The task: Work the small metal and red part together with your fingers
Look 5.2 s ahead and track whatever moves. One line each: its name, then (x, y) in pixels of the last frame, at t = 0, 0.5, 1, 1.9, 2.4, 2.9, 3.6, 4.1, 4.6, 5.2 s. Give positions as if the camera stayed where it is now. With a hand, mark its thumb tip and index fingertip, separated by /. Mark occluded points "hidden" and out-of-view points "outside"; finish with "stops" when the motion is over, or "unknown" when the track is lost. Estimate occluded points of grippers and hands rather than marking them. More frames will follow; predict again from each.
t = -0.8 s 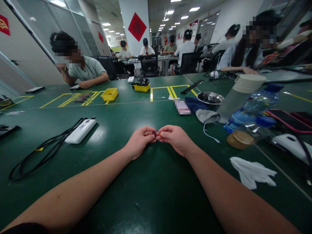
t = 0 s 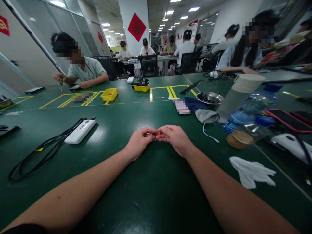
right hand: (160, 128)/(158, 131) (159, 134)/(158, 132) (159, 133)/(158, 132) (159, 135)/(158, 131) (158, 136)/(158, 133) (159, 137)/(157, 134) (156, 136)/(155, 132) (161, 131)/(159, 127) stops

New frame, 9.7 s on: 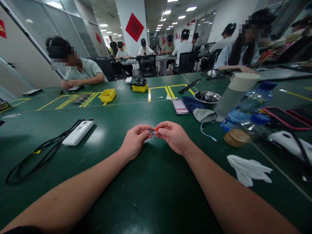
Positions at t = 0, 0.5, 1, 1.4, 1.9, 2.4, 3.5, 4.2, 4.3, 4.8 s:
small metal part: (151, 132) (151, 132) (152, 132) (151, 133) (148, 132) (147, 131) (147, 133) (96, 130) (96, 131) (125, 134)
small red part: (156, 132) (156, 132) (154, 132) (154, 132) (151, 133) hidden hidden (96, 136) (96, 136) (111, 133)
left hand: (150, 132)/(151, 128) (151, 132)/(151, 129) (151, 134)/(150, 130) (152, 134)/(152, 131) (150, 132)/(151, 128) (149, 132)/(150, 124) (149, 135)/(149, 133) (90, 124)/(95, 123) (88, 123)/(95, 122) (106, 114)/(117, 115)
right hand: (159, 131)/(159, 127) (158, 131)/(159, 128) (156, 134)/(158, 130) (155, 135)/(156, 132) (154, 138)/(151, 136) (153, 138)/(148, 133) (154, 138)/(151, 134) (154, 139)/(151, 137) (154, 139)/(150, 137) (156, 137)/(152, 135)

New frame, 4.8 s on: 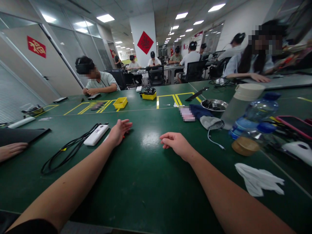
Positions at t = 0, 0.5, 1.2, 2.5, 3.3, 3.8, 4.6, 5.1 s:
small metal part: (135, 137) (164, 142) (163, 142) (162, 136) stops
small red part: (123, 136) (160, 146) hidden (165, 136) (165, 136) (166, 136) (168, 132) hidden
left hand: (120, 119)/(130, 121) (160, 136)/(163, 130) (163, 143)/(163, 142) (162, 135)/(164, 133) stops
right hand: (163, 141)/(160, 139) (174, 141)/(169, 140) (165, 146)/(166, 144) (167, 136)/(168, 134) (167, 138)/(165, 137) (168, 137)/(165, 137) (170, 134)/(169, 132) (172, 132)/(170, 131)

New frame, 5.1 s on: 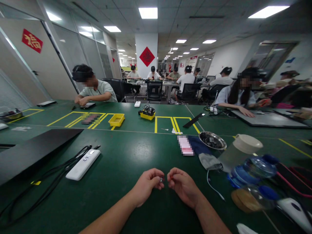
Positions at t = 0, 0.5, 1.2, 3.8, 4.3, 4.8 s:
small metal part: (161, 179) (162, 183) (162, 184) hidden hidden (158, 168)
left hand: (161, 178)/(164, 176) (162, 181)/(164, 178) (163, 185)/(167, 181) unknown

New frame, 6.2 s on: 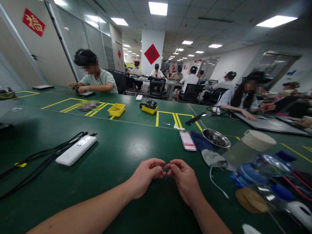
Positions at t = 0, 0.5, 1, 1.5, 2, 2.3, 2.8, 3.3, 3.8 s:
right hand: (171, 164)/(170, 162) (171, 167)/(170, 161) (170, 168)/(168, 165) (169, 169)/(167, 166) stops

